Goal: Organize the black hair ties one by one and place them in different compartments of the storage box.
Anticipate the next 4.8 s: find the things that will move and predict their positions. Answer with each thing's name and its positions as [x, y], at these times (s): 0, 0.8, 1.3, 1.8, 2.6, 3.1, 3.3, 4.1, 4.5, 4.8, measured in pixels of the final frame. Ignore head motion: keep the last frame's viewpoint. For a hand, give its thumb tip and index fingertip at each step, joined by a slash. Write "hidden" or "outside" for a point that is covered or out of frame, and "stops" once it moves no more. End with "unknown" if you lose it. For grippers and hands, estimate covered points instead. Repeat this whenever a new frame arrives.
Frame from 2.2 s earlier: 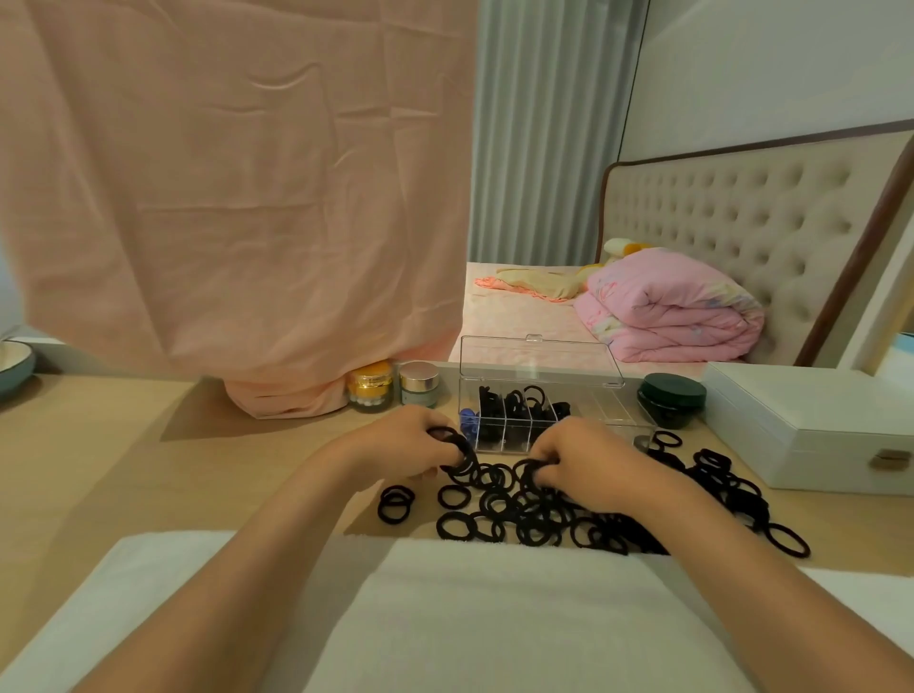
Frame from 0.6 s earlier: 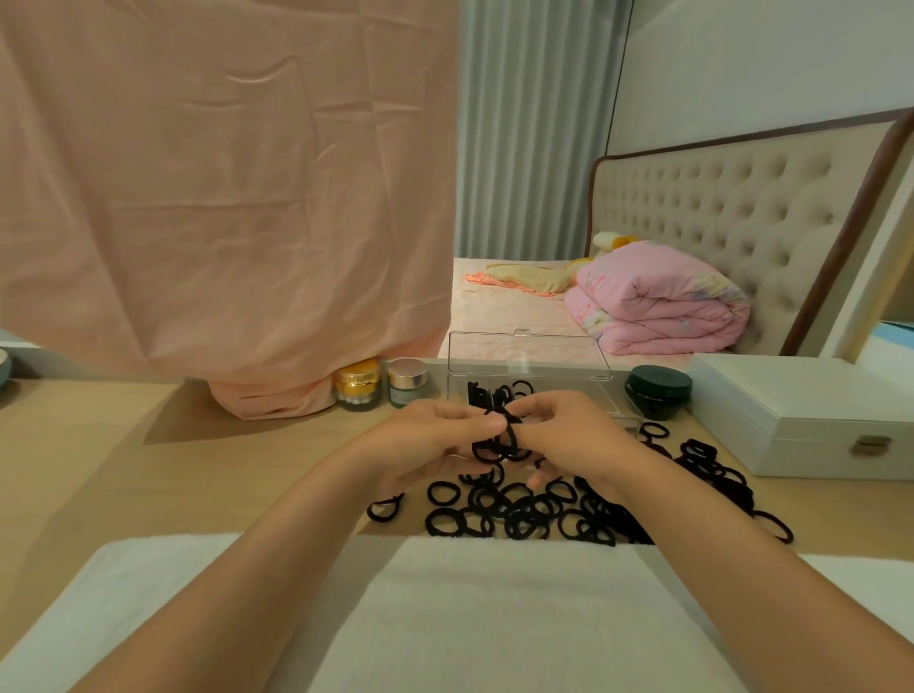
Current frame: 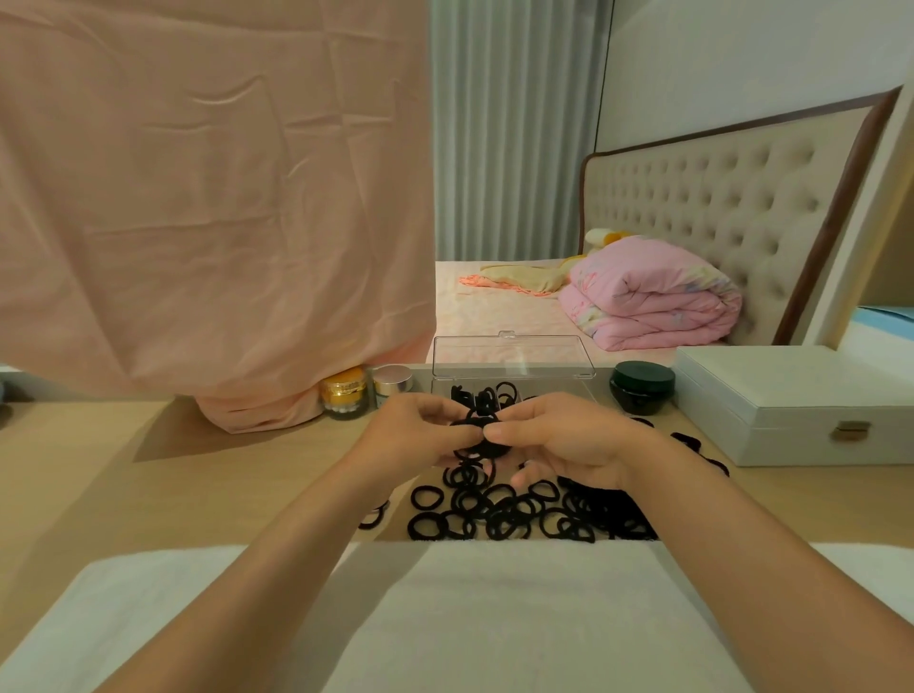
bunch of black hair ties: [481, 437] [547, 367] [532, 403] stops
bunch of black hair ties: hidden hidden hidden hidden hidden hidden hidden hidden [592, 461] [594, 432]
left hand: [482, 431]/[480, 420] [504, 364]/[511, 357] [507, 382]/[520, 362] [505, 382]/[521, 368] [513, 401]/[518, 356] [457, 451]/[451, 425] [459, 513]/[436, 465] [545, 449]/[558, 405] [584, 470]/[591, 450] [592, 435]/[584, 405]
right hand: [485, 435]/[471, 436] [544, 365]/[550, 364] [539, 399]/[544, 399] [542, 393]/[521, 398] [538, 408]/[516, 398] [477, 469]/[461, 444] [480, 509]/[476, 460] [639, 434]/[596, 420] [605, 467]/[587, 451] [581, 442]/[578, 443]

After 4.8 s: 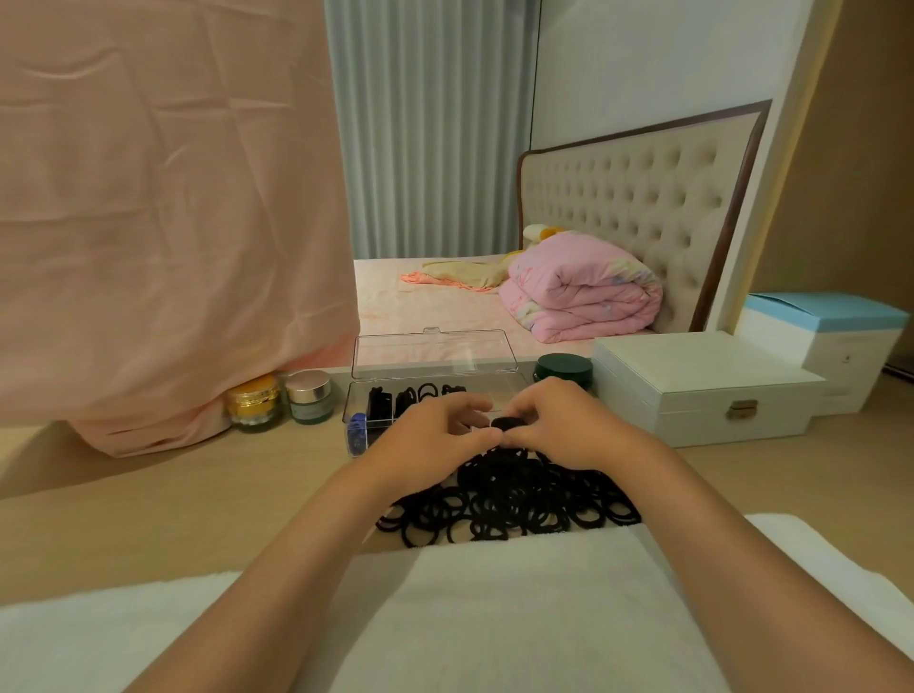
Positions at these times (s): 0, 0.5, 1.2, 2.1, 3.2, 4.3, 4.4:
bunch of black hair ties: [507, 429] [479, 428] [478, 428] [429, 450] [458, 420] [420, 394] [423, 400]
left hand: [503, 432]/[499, 402] [463, 432]/[465, 441] [483, 407]/[483, 427] [423, 443]/[425, 449] [455, 429]/[459, 421] [399, 380]/[409, 367] [400, 388]/[416, 375]
right hand: [496, 439]/[492, 441] [487, 424]/[483, 424] [476, 420]/[485, 413] [487, 477]/[469, 466] [458, 415]/[461, 409] [423, 387]/[434, 389] [432, 392]/[440, 394]

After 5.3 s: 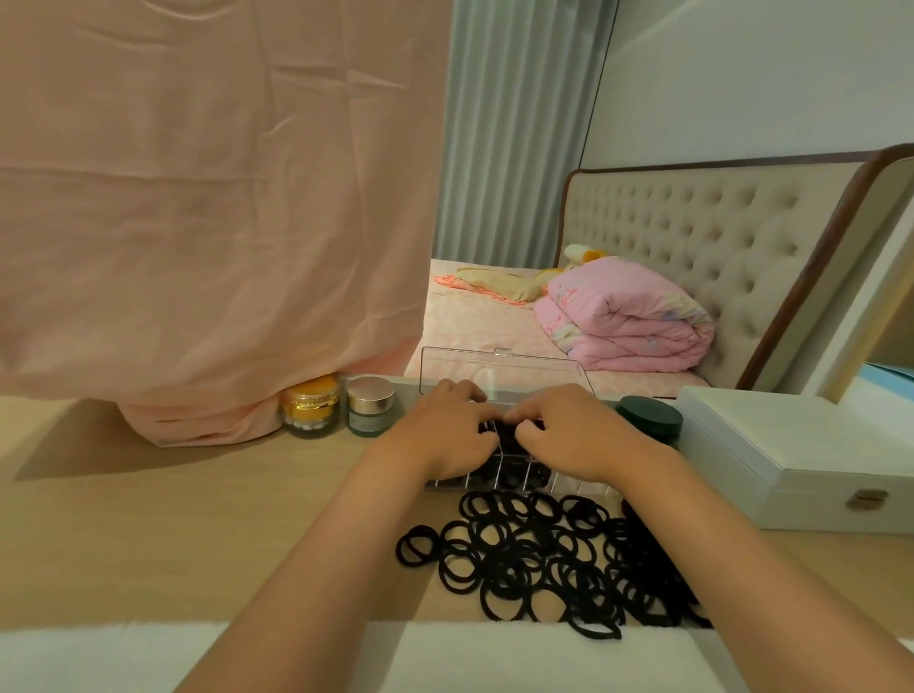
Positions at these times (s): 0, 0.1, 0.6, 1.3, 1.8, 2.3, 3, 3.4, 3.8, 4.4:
bunch of black hair ties: [507, 436] [504, 436] [538, 438] [538, 438] [538, 438] [538, 438] hidden hidden hidden hidden
bunch of black hair ties: hidden hidden hidden [556, 525] [548, 515] [543, 540] [535, 477] [530, 483] [535, 458] [509, 431]
left hand: [494, 429]/[512, 404] [492, 431]/[509, 404] [504, 449]/[528, 455] [507, 526]/[518, 513] [495, 496]/[506, 489] [486, 498]/[486, 510] [526, 461]/[535, 468] [522, 484]/[538, 467] [536, 450]/[523, 430] [477, 416]/[489, 402]
right hand: [520, 425]/[500, 429] [514, 433]/[499, 439] [559, 466]/[526, 461] [561, 532]/[578, 541] [553, 510]/[530, 497] [535, 541]/[527, 534] [531, 477]/[529, 472] [534, 481]/[532, 455] [543, 459]/[528, 459] [510, 424]/[525, 433]

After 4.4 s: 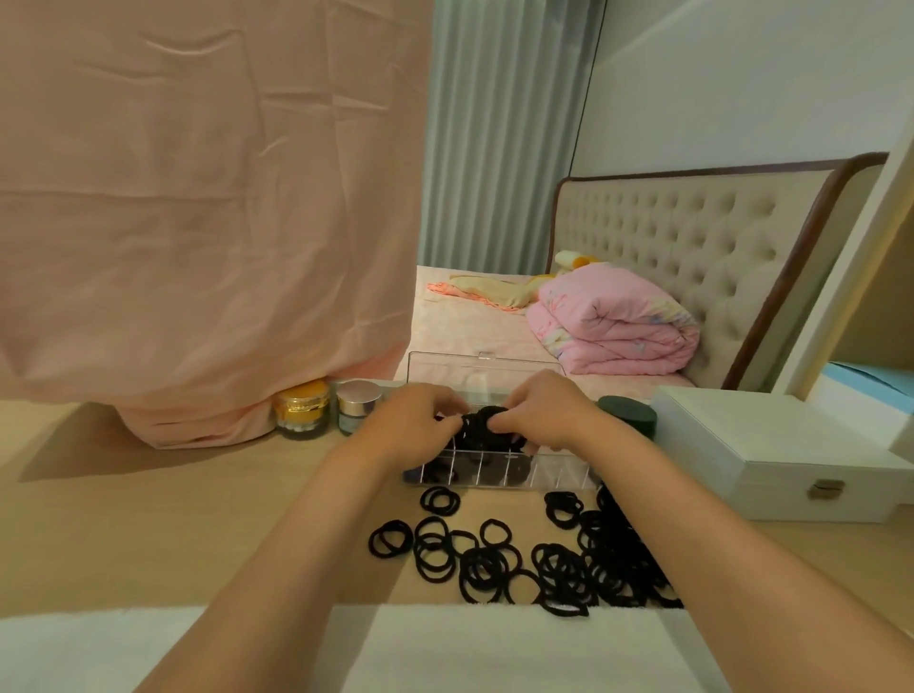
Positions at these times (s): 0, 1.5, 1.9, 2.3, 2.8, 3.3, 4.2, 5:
left hand: [459, 415]/[470, 403] [473, 464]/[493, 438] [482, 461]/[498, 439] [490, 461]/[497, 407] [485, 454]/[495, 390] [455, 464]/[472, 426] [502, 463]/[515, 408] [424, 526]/[452, 505]
right hand: [490, 422]/[504, 430] [509, 447]/[509, 470] [519, 453]/[490, 466] [508, 442]/[499, 472] [537, 448]/[509, 422] [513, 412]/[507, 407] [539, 440]/[507, 440] [487, 541]/[478, 535]

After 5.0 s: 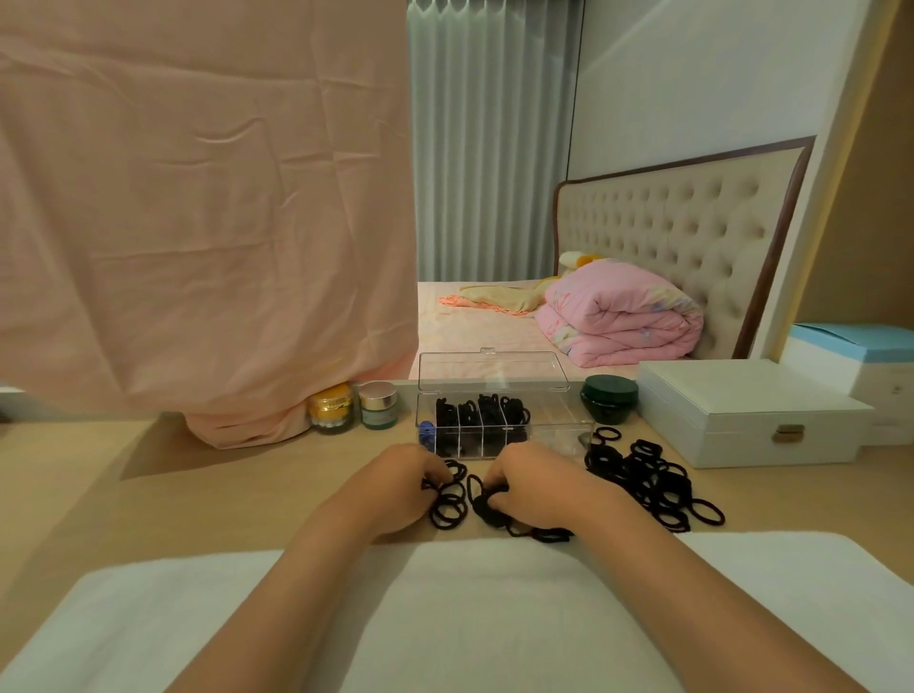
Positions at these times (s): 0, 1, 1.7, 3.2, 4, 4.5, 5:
bunch of black hair ties: [488, 503] [521, 461] [502, 478] [523, 511] [493, 479] [490, 458] [492, 465]
left hand: [435, 486]/[458, 470] [444, 487]/[449, 482] [438, 465]/[453, 463] [454, 494]/[467, 492] [467, 475]/[467, 469] [488, 444]/[499, 449] [477, 467]/[488, 458]
right hand: [488, 495]/[482, 494] [514, 452]/[500, 455] [500, 469]/[490, 471] [521, 498]/[500, 499] [494, 473]/[476, 477] [485, 452]/[480, 445] [485, 464]/[470, 451]

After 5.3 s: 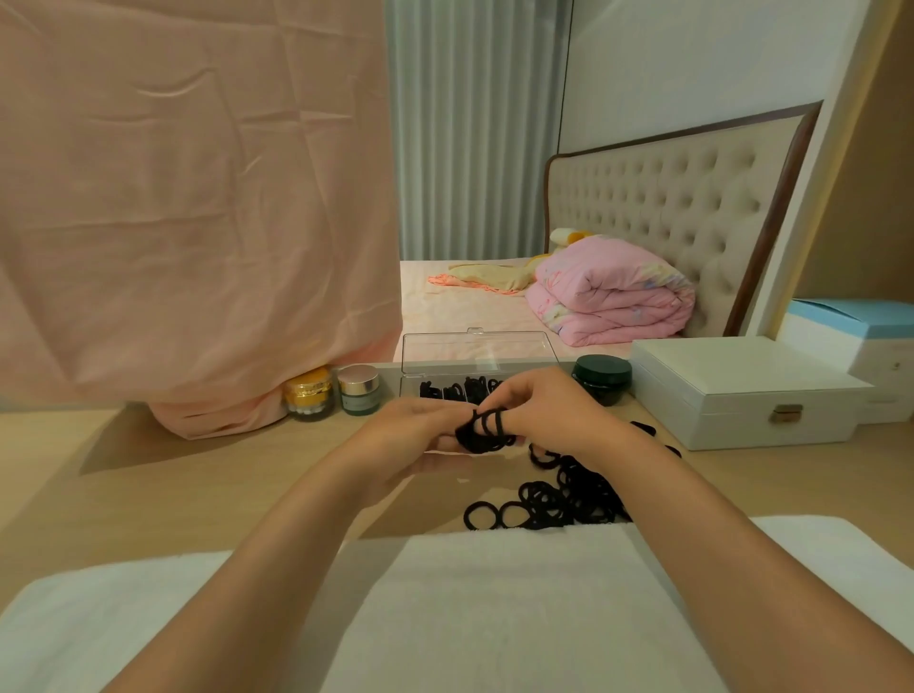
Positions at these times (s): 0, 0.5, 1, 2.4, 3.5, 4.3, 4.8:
bunch of black hair ties: [484, 432] [506, 383] [519, 352] [512, 396] hidden [518, 398] [518, 398]
small bunch of black hair ties: [544, 456] [544, 456] [544, 456] [544, 456] [544, 456] [524, 465] [533, 444]
small bunch of black hair ties: hidden hidden hidden hidden hidden [573, 464] [555, 412]
left hand: [474, 418]/[486, 417] [507, 393]/[518, 371] [514, 354]/[513, 343] [505, 393]/[520, 381] [537, 411]/[554, 414] [531, 471]/[532, 456] [533, 434]/[532, 452]
right hand: [478, 419]/[475, 412] [514, 388]/[511, 374] [515, 349]/[516, 354] [537, 392]/[516, 404] [569, 429]/[549, 430] [575, 463]/[562, 453] [550, 406]/[547, 413]

